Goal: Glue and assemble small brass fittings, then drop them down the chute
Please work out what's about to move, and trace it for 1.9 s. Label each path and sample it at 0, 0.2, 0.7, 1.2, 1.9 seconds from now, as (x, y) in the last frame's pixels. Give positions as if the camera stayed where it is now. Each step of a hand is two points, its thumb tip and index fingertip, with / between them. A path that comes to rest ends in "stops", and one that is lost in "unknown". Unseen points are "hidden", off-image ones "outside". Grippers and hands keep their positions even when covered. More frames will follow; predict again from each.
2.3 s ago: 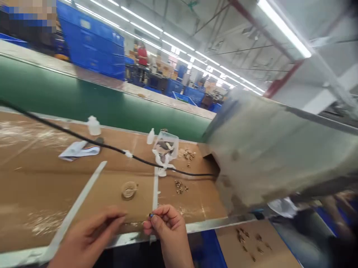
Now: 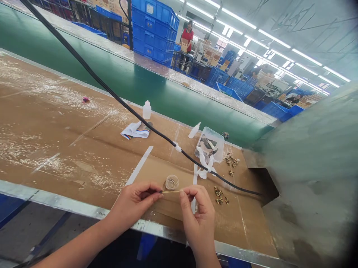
thin wooden glue stick: (171, 192) (171, 192) (167, 198) (181, 184) (175, 184)
right hand: (184, 194)/(181, 200) (182, 193)/(179, 198) (177, 205)/(173, 206) (189, 188)/(187, 190) (221, 203)/(217, 199)

